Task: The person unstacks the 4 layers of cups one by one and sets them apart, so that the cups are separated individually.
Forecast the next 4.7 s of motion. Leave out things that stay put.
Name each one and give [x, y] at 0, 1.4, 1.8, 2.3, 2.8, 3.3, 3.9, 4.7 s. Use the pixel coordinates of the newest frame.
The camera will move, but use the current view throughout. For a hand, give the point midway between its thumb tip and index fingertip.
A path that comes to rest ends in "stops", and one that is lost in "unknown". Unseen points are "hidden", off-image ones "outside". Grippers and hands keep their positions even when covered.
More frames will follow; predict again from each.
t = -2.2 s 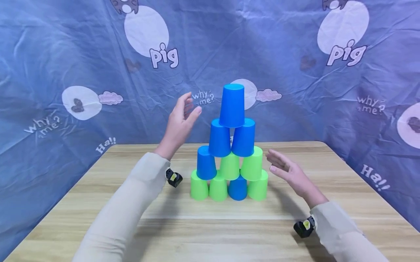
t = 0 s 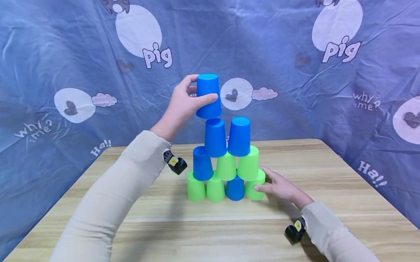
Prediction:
blue plastic cup: [208, 96] [134, 108] [127, 120] [129, 137] [128, 154] [130, 168] stops
left hand: [212, 84] [133, 95] [125, 110] [125, 128] [125, 147] [126, 162] [128, 165] [144, 131]

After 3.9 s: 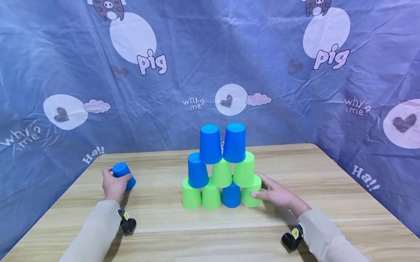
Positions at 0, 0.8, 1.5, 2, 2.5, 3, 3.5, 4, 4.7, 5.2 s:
blue plastic cup: [211, 144] [211, 144] [211, 144] [211, 143] [211, 143] [210, 143] [203, 140] [193, 137] [172, 140] [160, 149]
left hand: [121, 172] [138, 136] [188, 128] [212, 131] [215, 134] [214, 134] [206, 130] [196, 128] [173, 131] [160, 141]

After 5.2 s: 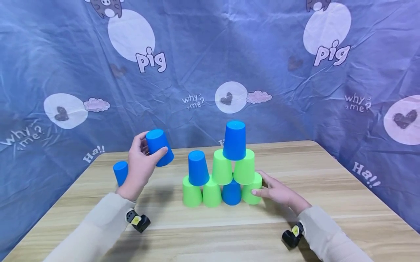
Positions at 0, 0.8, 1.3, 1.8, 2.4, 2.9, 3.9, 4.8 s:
blue plastic cup: [159, 148] [151, 166] [145, 175] [141, 178] [136, 177] stops
left hand: [160, 140] [151, 160] [145, 171] [140, 173] [136, 173] [135, 159] [170, 141] [215, 127]

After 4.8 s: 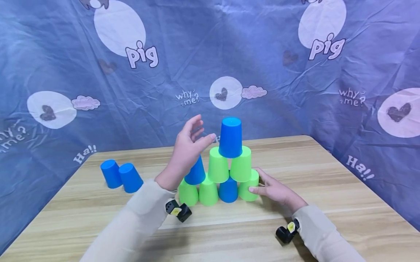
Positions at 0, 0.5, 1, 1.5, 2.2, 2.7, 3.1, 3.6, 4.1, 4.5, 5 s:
blue plastic cup: [230, 138] [230, 138] [231, 137] [231, 137] [223, 132] [212, 130] [201, 130] [185, 131] [161, 135] [139, 139] [106, 150]
left hand: [210, 124] [227, 124] [235, 125] [237, 127] [228, 122] [217, 120] [205, 120] [188, 122] [163, 126] [137, 129] [100, 139]

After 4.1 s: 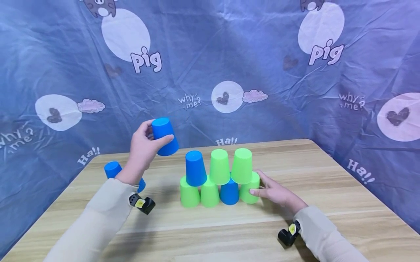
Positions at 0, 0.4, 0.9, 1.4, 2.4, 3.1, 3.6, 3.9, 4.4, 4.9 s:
blue plastic cup: [165, 137] [143, 140] [112, 150] [87, 165] [94, 190] [96, 191] stops
left hand: [166, 128] [142, 130] [106, 141] [83, 157] [85, 185] [88, 186] [91, 160] [110, 155] [149, 159] [173, 160]

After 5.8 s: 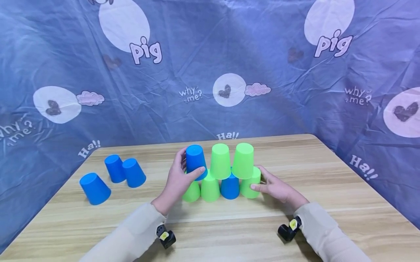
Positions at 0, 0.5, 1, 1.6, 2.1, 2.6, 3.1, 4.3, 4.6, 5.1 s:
blue plastic cup: [196, 162] [195, 163] [189, 161] [176, 164] [161, 171] [146, 178] [130, 186] [117, 191] stops
left hand: [199, 157] [198, 158] [191, 156] [178, 160] [162, 166] [144, 173] [126, 181] [112, 188] stops

